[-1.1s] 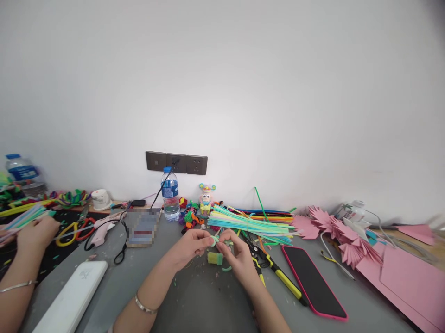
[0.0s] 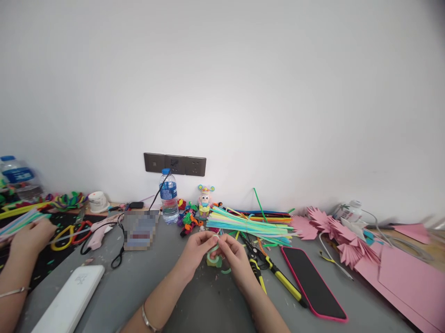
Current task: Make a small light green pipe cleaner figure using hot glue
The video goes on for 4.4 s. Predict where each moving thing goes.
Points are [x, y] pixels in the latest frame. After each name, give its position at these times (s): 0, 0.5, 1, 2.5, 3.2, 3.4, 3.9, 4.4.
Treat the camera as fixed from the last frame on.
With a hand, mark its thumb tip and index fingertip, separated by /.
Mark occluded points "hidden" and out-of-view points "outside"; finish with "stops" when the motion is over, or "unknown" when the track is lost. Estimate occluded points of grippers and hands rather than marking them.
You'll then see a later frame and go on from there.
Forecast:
light green pipe cleaner coil: [217, 242] [216, 240] [222, 237] [217, 241] [221, 253] [218, 248] [214, 246] [215, 245]
left hand: [219, 235]/[217, 243] [218, 236]/[208, 248] [221, 236]/[219, 251] [219, 238]/[216, 239] [220, 247]/[204, 246] [217, 242]/[201, 242] [213, 240]/[193, 241] [215, 239]/[196, 242]

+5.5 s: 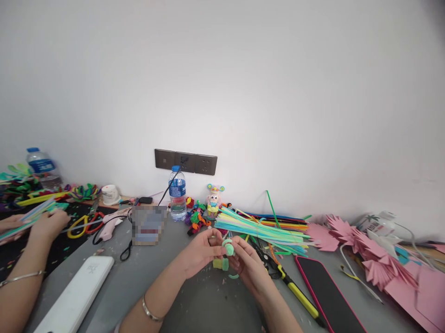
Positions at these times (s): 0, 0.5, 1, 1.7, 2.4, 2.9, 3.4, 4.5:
left hand: [228, 251]/[220, 241] [228, 244]/[220, 238] [229, 244]/[220, 239] [229, 242]/[224, 242] [233, 245]/[228, 241] [231, 245]/[228, 246] [232, 246]/[229, 253] [231, 245]/[231, 254]
right hand: [234, 242]/[231, 249] [231, 243]/[233, 250] [237, 238]/[234, 242] [234, 247]/[232, 252] [236, 247]/[233, 253] [236, 246]/[236, 254] [235, 247]/[236, 257] [236, 249]/[235, 253]

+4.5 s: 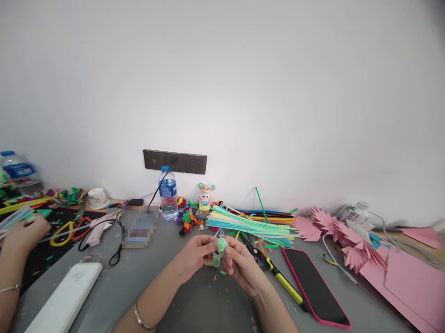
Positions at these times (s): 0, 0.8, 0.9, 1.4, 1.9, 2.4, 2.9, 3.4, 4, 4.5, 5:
left hand: [220, 242]/[220, 251] [223, 252]/[217, 254] [223, 253]/[217, 255] [222, 245]/[219, 248] [224, 252]/[218, 254] [218, 239]/[215, 250] [219, 241]/[213, 251] [222, 245]/[220, 254] [219, 240]/[214, 251] [221, 246]/[217, 250] [219, 245]/[217, 248]

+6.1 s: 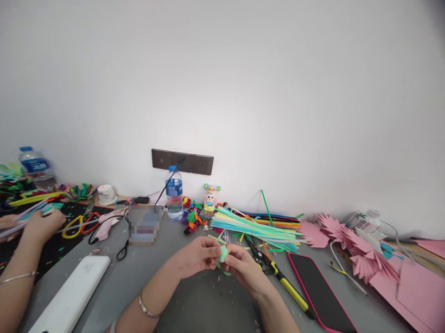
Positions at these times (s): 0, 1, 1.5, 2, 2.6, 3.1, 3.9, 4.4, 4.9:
light green pipe cleaner coil: [223, 253] [226, 248] [227, 252] [228, 252] [227, 253] [225, 250] [227, 246] [225, 242] [223, 241]
left hand: [223, 250]/[218, 257] [226, 245]/[220, 252] [225, 248]/[221, 255] [225, 247]/[219, 255] [227, 242]/[217, 256] [225, 241]/[217, 253] [223, 237]/[217, 248] [222, 234]/[220, 243] [222, 234]/[219, 239]
right hand: [225, 256]/[224, 260] [229, 247]/[229, 255] [230, 249]/[228, 257] [232, 251]/[232, 257] [230, 252]/[232, 259] [228, 250]/[232, 258] [230, 249]/[225, 251] [225, 246]/[224, 248] [233, 240]/[223, 243]

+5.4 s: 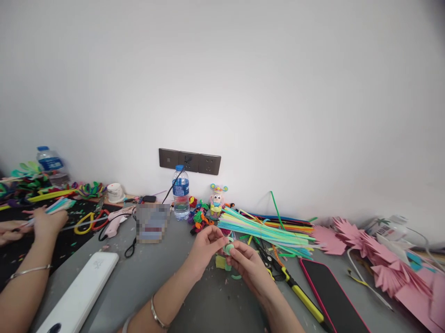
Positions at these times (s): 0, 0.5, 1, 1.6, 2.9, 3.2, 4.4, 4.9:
light green pipe cleaner coil: [229, 249] [235, 241] [235, 244] [235, 245] [234, 251] [237, 260] [232, 248] [233, 252]
left hand: [230, 237]/[222, 240] [233, 242]/[229, 241] [232, 241]/[227, 240] [234, 246]/[228, 244] [238, 255]/[233, 262] [240, 259]/[230, 266] [234, 247]/[231, 255] [233, 247]/[232, 255]
right hand: [230, 249]/[228, 253] [237, 244]/[238, 248] [234, 247]/[234, 249] [235, 246]/[234, 250] [245, 241]/[234, 252] [237, 244]/[237, 256] [238, 241]/[244, 258] [239, 248]/[240, 262]

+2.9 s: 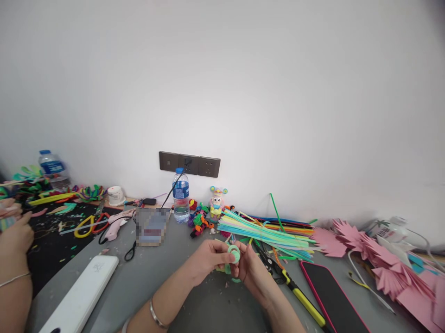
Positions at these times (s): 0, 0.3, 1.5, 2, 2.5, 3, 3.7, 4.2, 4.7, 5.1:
light green pipe cleaner coil: [234, 253] [237, 262] [232, 250] [233, 254] [234, 259] [235, 260] [233, 249] [232, 249] [230, 246] [230, 245]
left hand: [238, 257]/[233, 264] [240, 261]/[230, 268] [234, 249]/[231, 257] [233, 249]/[232, 257] [235, 257]/[233, 264] [236, 259]/[232, 263] [236, 256]/[237, 245] [234, 253]/[236, 247] [229, 249]/[234, 244] [229, 249]/[235, 244]
right hand: [245, 243]/[234, 254] [237, 246]/[237, 258] [238, 243]/[244, 260] [239, 250]/[240, 264] [237, 256]/[235, 266] [237, 255]/[237, 267] [237, 244]/[239, 256] [236, 245]/[236, 257] [234, 246]/[234, 253] [233, 245]/[233, 242]

